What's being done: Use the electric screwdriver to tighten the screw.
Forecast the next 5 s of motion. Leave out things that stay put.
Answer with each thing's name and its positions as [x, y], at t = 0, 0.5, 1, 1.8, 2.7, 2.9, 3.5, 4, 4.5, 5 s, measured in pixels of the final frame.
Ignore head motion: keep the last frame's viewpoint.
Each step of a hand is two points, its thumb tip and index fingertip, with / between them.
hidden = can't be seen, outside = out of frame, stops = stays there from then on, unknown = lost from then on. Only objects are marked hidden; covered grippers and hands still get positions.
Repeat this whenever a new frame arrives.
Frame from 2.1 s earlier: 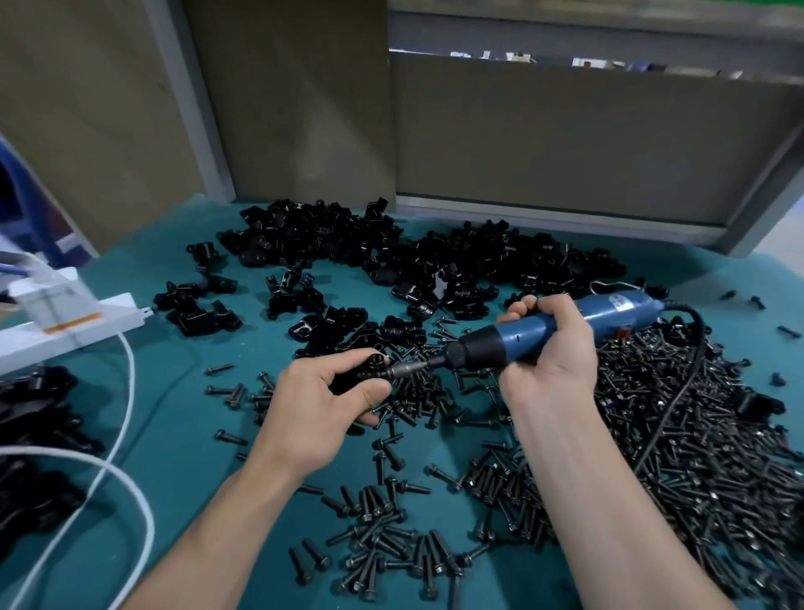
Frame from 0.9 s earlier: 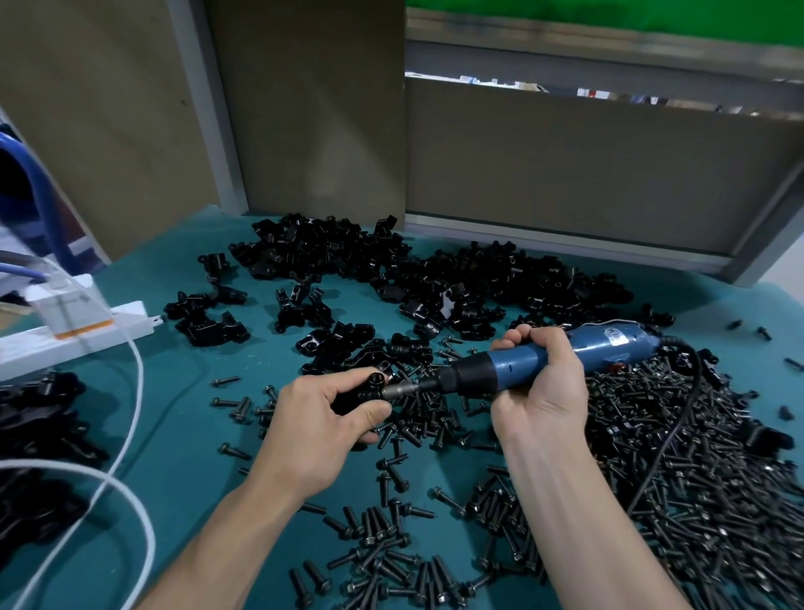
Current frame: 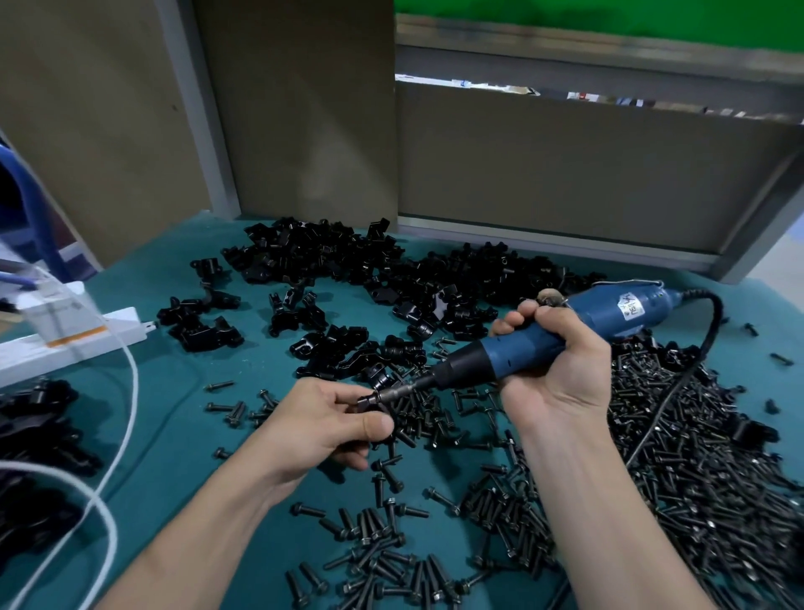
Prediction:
blue electric screwdriver: [538, 342] [521, 350] [499, 352] [459, 352] stops
black plastic clamp assembly: [358, 407] [299, 379] [301, 382] [344, 375] [354, 377] [354, 377] [358, 387] stops
left hand: [401, 428]/[398, 410] [304, 341]/[333, 358] [317, 360]/[325, 358] [370, 387]/[365, 358] [392, 391]/[382, 365] [389, 394]/[382, 366] [387, 408]/[387, 373] [384, 409]/[384, 372] [393, 411]/[392, 370] [391, 412]/[388, 371]
right hand: [520, 311]/[541, 301] [523, 347]/[539, 327] [486, 350]/[504, 354] [415, 376]/[417, 364] [398, 360]/[390, 370] [388, 365]/[392, 382] [386, 367]/[408, 411] [391, 376]/[398, 402] [402, 392]/[394, 393] [390, 379]/[401, 399]

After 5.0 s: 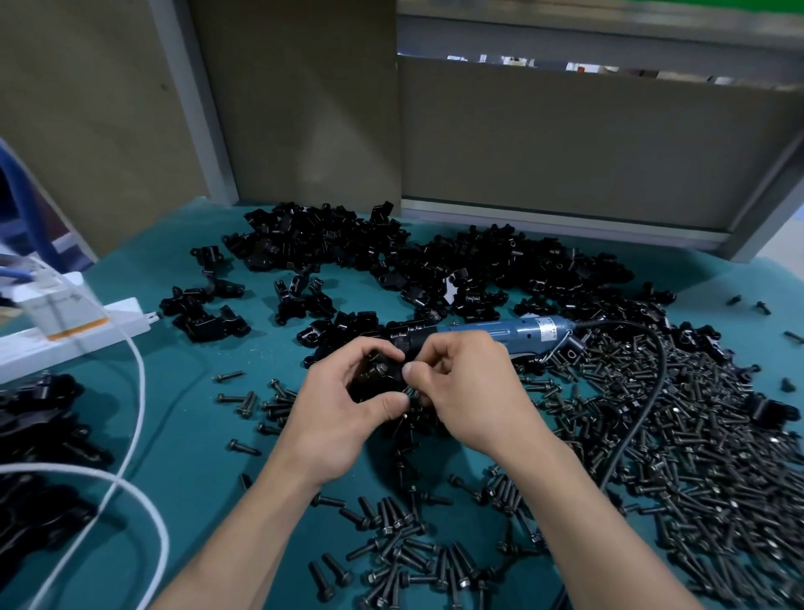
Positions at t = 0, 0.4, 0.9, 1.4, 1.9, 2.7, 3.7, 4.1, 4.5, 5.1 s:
blue electric screwdriver: [479, 337] [479, 337] [479, 337] [479, 337] [473, 338] [533, 299] [558, 320] [561, 314] [554, 313] [553, 319]
black plastic clamp assembly: [374, 379] [375, 377] [380, 382] [382, 383] [335, 359] [343, 367] [383, 390] [376, 382] [373, 388] [373, 388]
left hand: [407, 400]/[404, 358] [408, 398]/[408, 351] [408, 406]/[411, 361] [402, 402]/[413, 363] [360, 357]/[352, 336] [372, 363]/[364, 351] [412, 403]/[399, 377] [409, 396]/[393, 371] [401, 398]/[390, 376] [397, 401]/[391, 374]
right hand: [404, 365]/[418, 386] [410, 368]/[412, 384] [413, 370]/[421, 396] [414, 361]/[416, 395] [487, 333]/[482, 360] [507, 269]/[519, 291] [513, 294]/[541, 288] [520, 292]/[550, 279] [508, 292]/[541, 279] [507, 296]/[540, 285]

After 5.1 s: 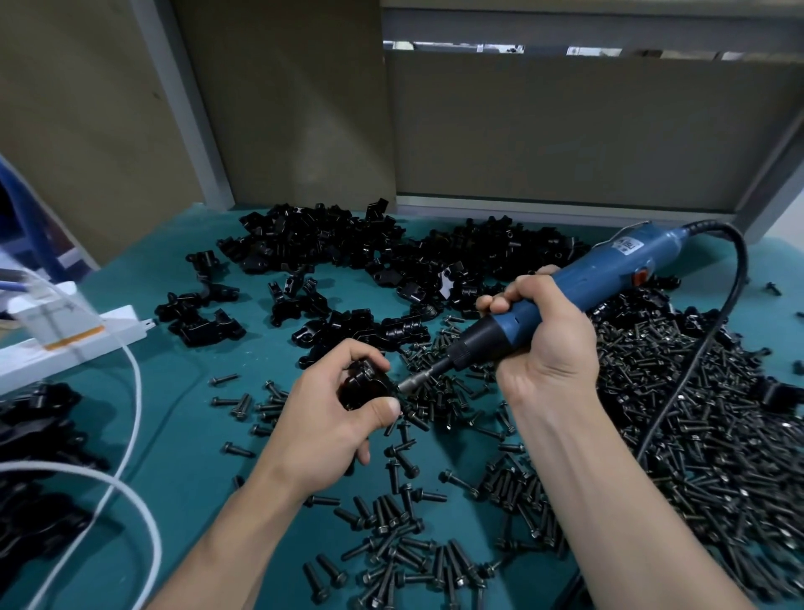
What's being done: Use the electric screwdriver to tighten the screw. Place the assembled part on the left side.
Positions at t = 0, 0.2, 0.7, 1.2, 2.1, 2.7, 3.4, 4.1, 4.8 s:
blue electric screwdriver: [543, 307] [541, 308] [538, 318] [537, 318] [539, 311] [532, 330] [450, 358] [440, 363] [440, 363]
black plastic clamp assembly: [366, 386] [367, 387] [364, 385] [368, 391] [369, 392] [350, 387] [137, 384] outside hidden
left hand: [391, 398]/[383, 371] [393, 399]/[385, 370] [390, 401]/[384, 365] [397, 404]/[387, 372] [397, 404]/[386, 370] [364, 402]/[371, 383] [183, 348]/[177, 352] outside outside
right hand: [499, 287]/[533, 273] [497, 288]/[532, 276] [495, 294]/[527, 288] [493, 294]/[528, 287] [490, 294]/[527, 279] [505, 296]/[513, 289] [465, 335]/[449, 326] outside [31, 459]/outside

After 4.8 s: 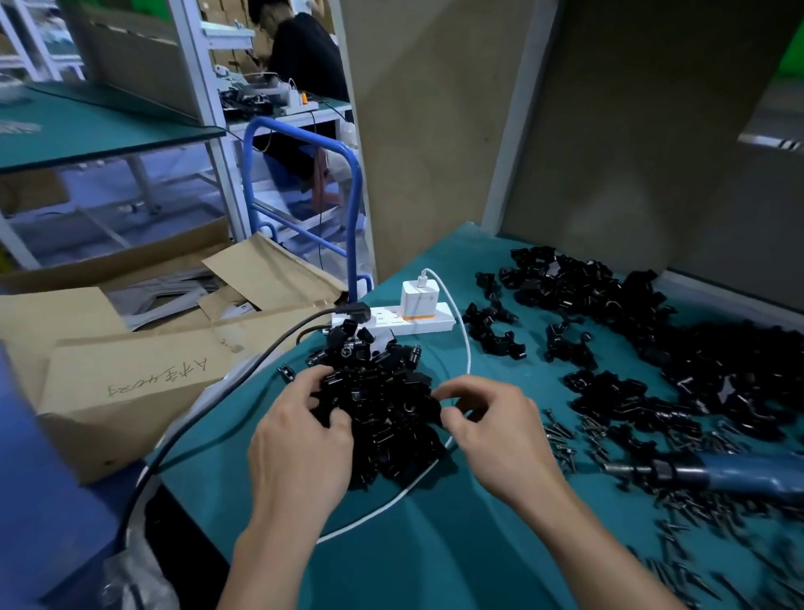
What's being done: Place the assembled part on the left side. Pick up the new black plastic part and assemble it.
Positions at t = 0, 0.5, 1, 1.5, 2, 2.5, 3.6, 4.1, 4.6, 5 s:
black plastic clamp body: hidden hidden hidden [606, 335] [659, 465] [685, 495] [650, 512] [599, 425] [588, 399] [609, 414]
left hand: [335, 410]/[328, 366] [417, 404]/[413, 357] [567, 399]/[575, 370] [563, 378]/[573, 347] [660, 459]/[690, 462] [739, 522]/[692, 459] [632, 484]/[680, 502] [583, 405]/[625, 417] [575, 384]/[603, 391] [595, 393]/[632, 401]
right hand: [449, 406]/[433, 400] [485, 411]/[471, 403] [595, 366]/[607, 332] [599, 344]/[592, 322] [687, 480]/[689, 435] [687, 521]/[673, 503] [740, 558]/[707, 526] [713, 429]/[674, 395] [713, 429]/[683, 420] [724, 428]/[691, 409]

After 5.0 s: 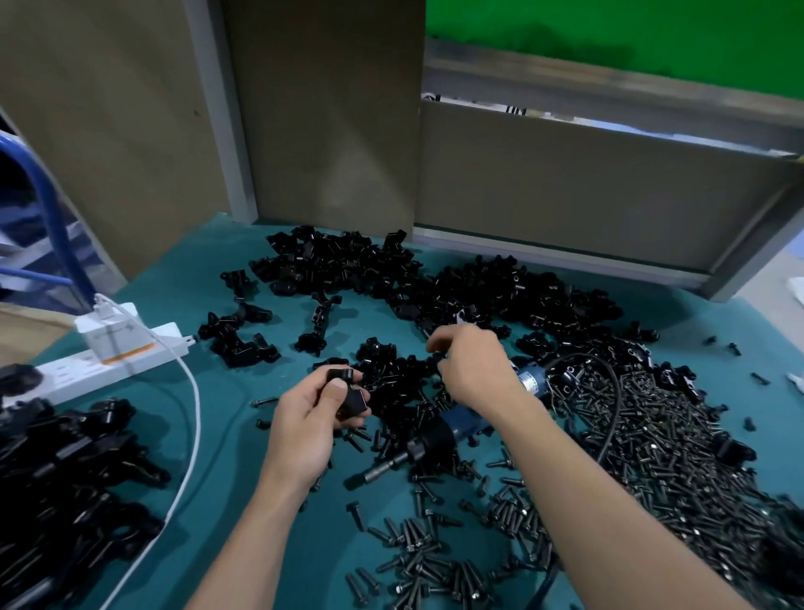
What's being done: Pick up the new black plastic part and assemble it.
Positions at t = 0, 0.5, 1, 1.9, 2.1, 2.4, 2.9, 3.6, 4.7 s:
black plastic clamp body: [348, 395] [384, 414] [382, 410] [393, 398] [399, 396] [389, 390] [379, 389] [387, 391] [401, 406]
small black plastic clamp cap: [436, 360] [404, 387] [402, 397] [409, 392] [416, 388] [401, 385] [390, 383] [397, 386] [415, 398]
dark metal screw: hidden hidden hidden hidden hidden hidden hidden [444, 407] [423, 400]
left hand: [335, 377]/[362, 375] [412, 416]/[415, 407] [407, 419]/[409, 415] [399, 422]/[411, 389] [425, 394]/[425, 369] [391, 376]/[403, 368] [376, 370]/[383, 365] [383, 374]/[392, 371] [423, 398]/[429, 379]
right hand: [454, 363]/[430, 356] [415, 396]/[407, 378] [405, 411]/[404, 394] [410, 415]/[409, 390] [408, 408]/[418, 387] [436, 408]/[434, 406] [460, 452]/[463, 443] [442, 424]/[451, 426] [423, 392]/[426, 398]

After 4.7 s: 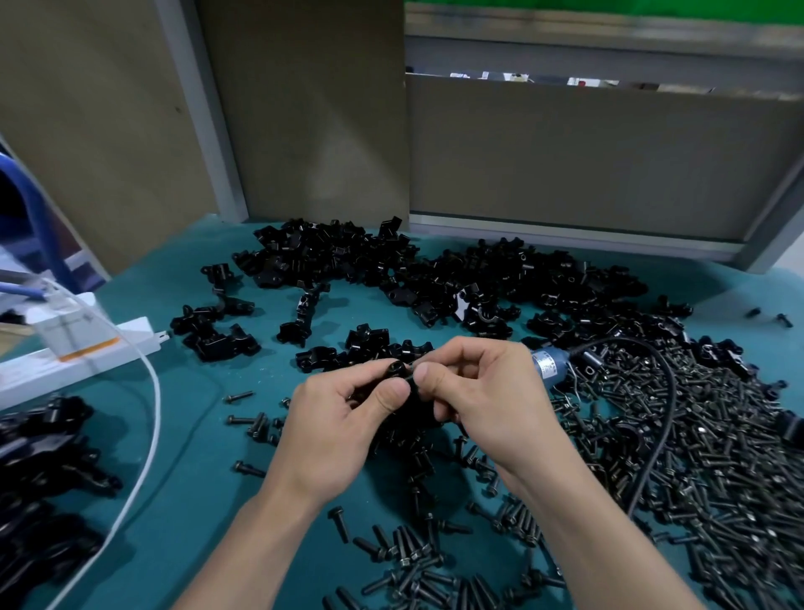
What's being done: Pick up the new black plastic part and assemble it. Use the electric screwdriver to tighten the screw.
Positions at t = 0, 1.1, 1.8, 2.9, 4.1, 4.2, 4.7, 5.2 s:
blue electric screwdriver: [538, 370] [538, 370] [538, 370] [538, 370] [466, 394] [462, 397] [582, 356] [584, 348]
black plastic clamp body: [383, 384] [373, 387] [368, 394] [374, 397] [393, 395] [397, 397] [393, 395] [407, 412]
small black plastic clamp cap: [400, 374] [393, 375] [387, 381] [390, 381] [403, 381] [408, 382] [404, 386] [418, 398]
dark metal screw: [413, 379] [406, 383] [398, 391] [399, 380] [424, 380] [423, 379] [423, 392] [430, 393]
left hand: [408, 371]/[418, 351] [403, 393]/[401, 357] [402, 397]/[397, 360] [414, 412]/[420, 377] [413, 410]/[408, 395] [420, 409]/[419, 394] [424, 395]/[407, 376] [435, 423]/[425, 421]
right hand: [413, 370]/[416, 375] [411, 370]/[416, 399] [403, 383]/[407, 408] [409, 366]/[408, 396] [438, 375]/[447, 383] [441, 380]/[442, 378] [545, 323]/[564, 329] [540, 312]/[561, 314]

